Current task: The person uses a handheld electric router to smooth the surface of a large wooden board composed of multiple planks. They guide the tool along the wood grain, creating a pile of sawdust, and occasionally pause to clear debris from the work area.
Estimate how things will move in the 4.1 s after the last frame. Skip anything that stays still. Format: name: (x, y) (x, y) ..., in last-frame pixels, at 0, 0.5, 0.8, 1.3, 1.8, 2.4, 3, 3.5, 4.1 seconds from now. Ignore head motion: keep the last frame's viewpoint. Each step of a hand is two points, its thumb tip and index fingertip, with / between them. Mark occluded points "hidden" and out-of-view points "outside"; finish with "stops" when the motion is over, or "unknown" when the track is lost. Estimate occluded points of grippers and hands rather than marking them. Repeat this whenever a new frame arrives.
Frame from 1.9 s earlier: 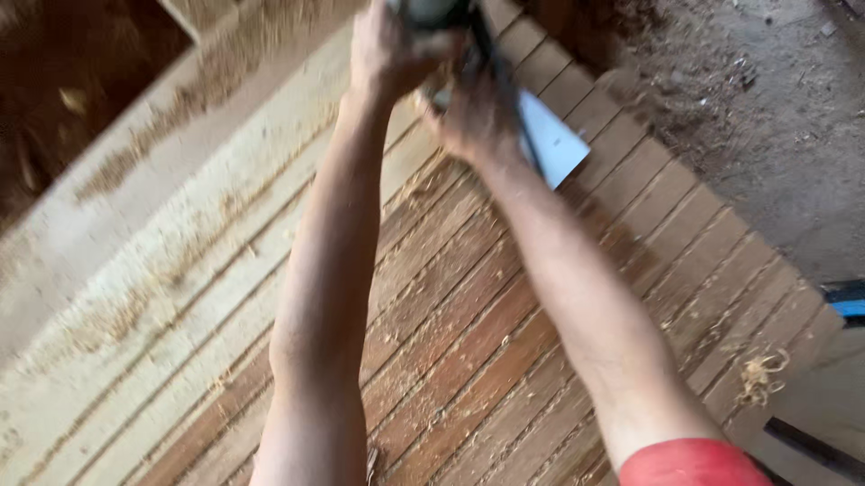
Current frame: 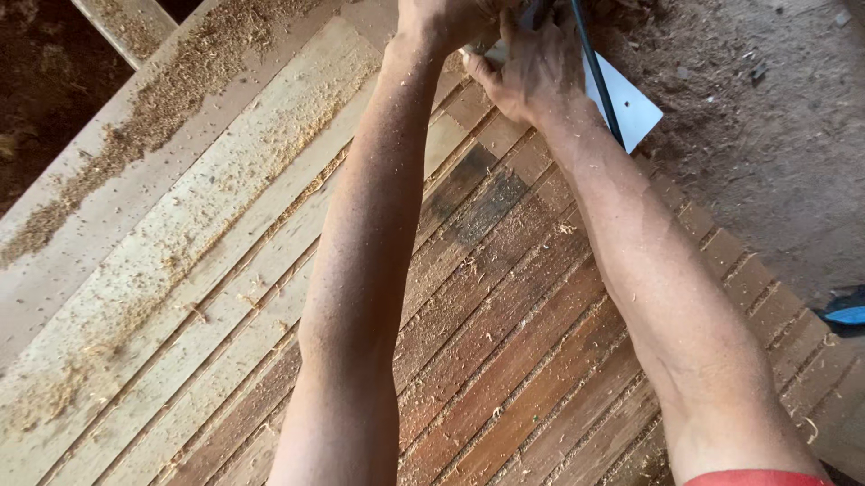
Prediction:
grey electric router with wooden guide fence: (511, 16) outside outside outside outside outside outside outside outside
right hand: (470, 61)/(509, 0) (474, 45)/outside (467, 73)/outside outside/(421, 396) outside outside outside outside outside

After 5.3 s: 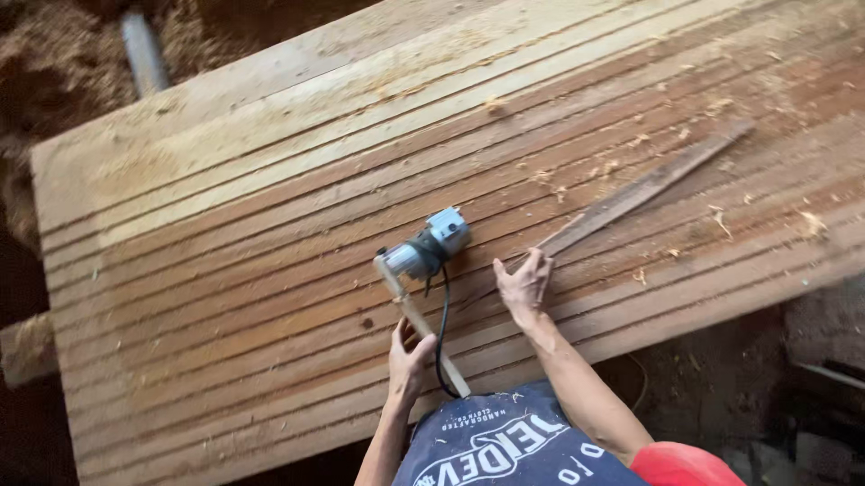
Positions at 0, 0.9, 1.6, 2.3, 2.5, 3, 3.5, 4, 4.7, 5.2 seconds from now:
long thin tapered wooden strip: (635, 193) (608, 124) (698, 111) (766, 86) (718, 119) outside (739, 88) (647, 89) (466, 134) (420, 169)
right hand: (498, 265)/(530, 250) (581, 231)/(583, 221) (638, 217)/(653, 202) (715, 187)/(725, 173) (682, 205)/(707, 189) (790, 161)/(789, 164) (701, 150)/(699, 147) (686, 163)/(697, 150) (543, 222)/(536, 202) (526, 219)/(517, 204)

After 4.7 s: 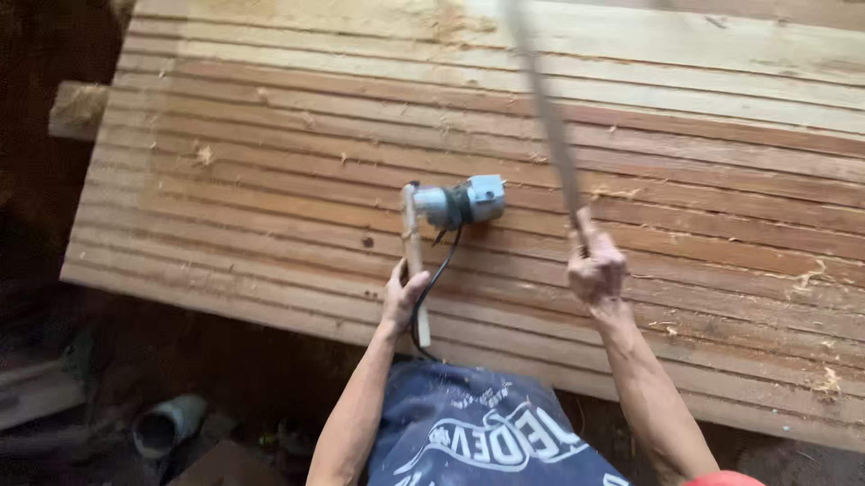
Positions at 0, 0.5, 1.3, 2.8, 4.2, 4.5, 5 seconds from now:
long thin tapered wooden strip: (549, 115) (489, 126) (516, 196) (566, 82) (178, 89) (299, 97) (302, 65)
left hand: (425, 273)/(411, 254) (426, 271)/(412, 250) (405, 263)/(410, 256) (431, 275)/(409, 249) (139, 208)/(127, 205) (138, 205)/(126, 205) (129, 207)/(130, 207)
right hand: (572, 236)/(577, 215) (558, 224)/(558, 207) (603, 276)/(610, 268) (564, 175)/(566, 161) (242, 180)/(244, 175) (241, 180)/(244, 171) (282, 148)/(279, 160)

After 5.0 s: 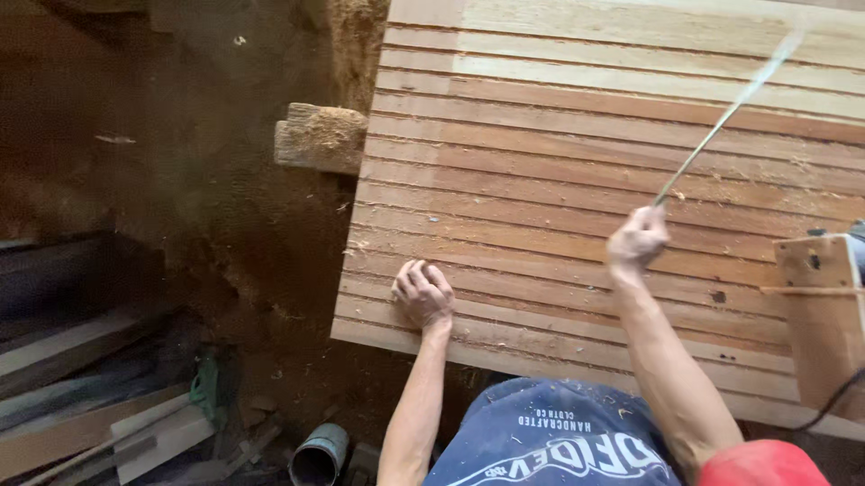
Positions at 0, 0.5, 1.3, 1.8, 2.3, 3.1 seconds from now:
long thin tapered wooden strip: (730, 112) (669, 111) (683, 215) (409, 336) (355, 388) (828, 194)
left hand: (427, 265)/(420, 264) (430, 268)/(426, 266) (459, 299)/(449, 293) (481, 357)/(474, 349) (436, 434)/(432, 424) (609, 381)/(608, 374)
right hand: (652, 203)/(633, 214) (659, 247)/(652, 246) (681, 348)/(700, 327) (550, 389)/(539, 376) (498, 419)/(483, 405) (775, 424)/(774, 408)

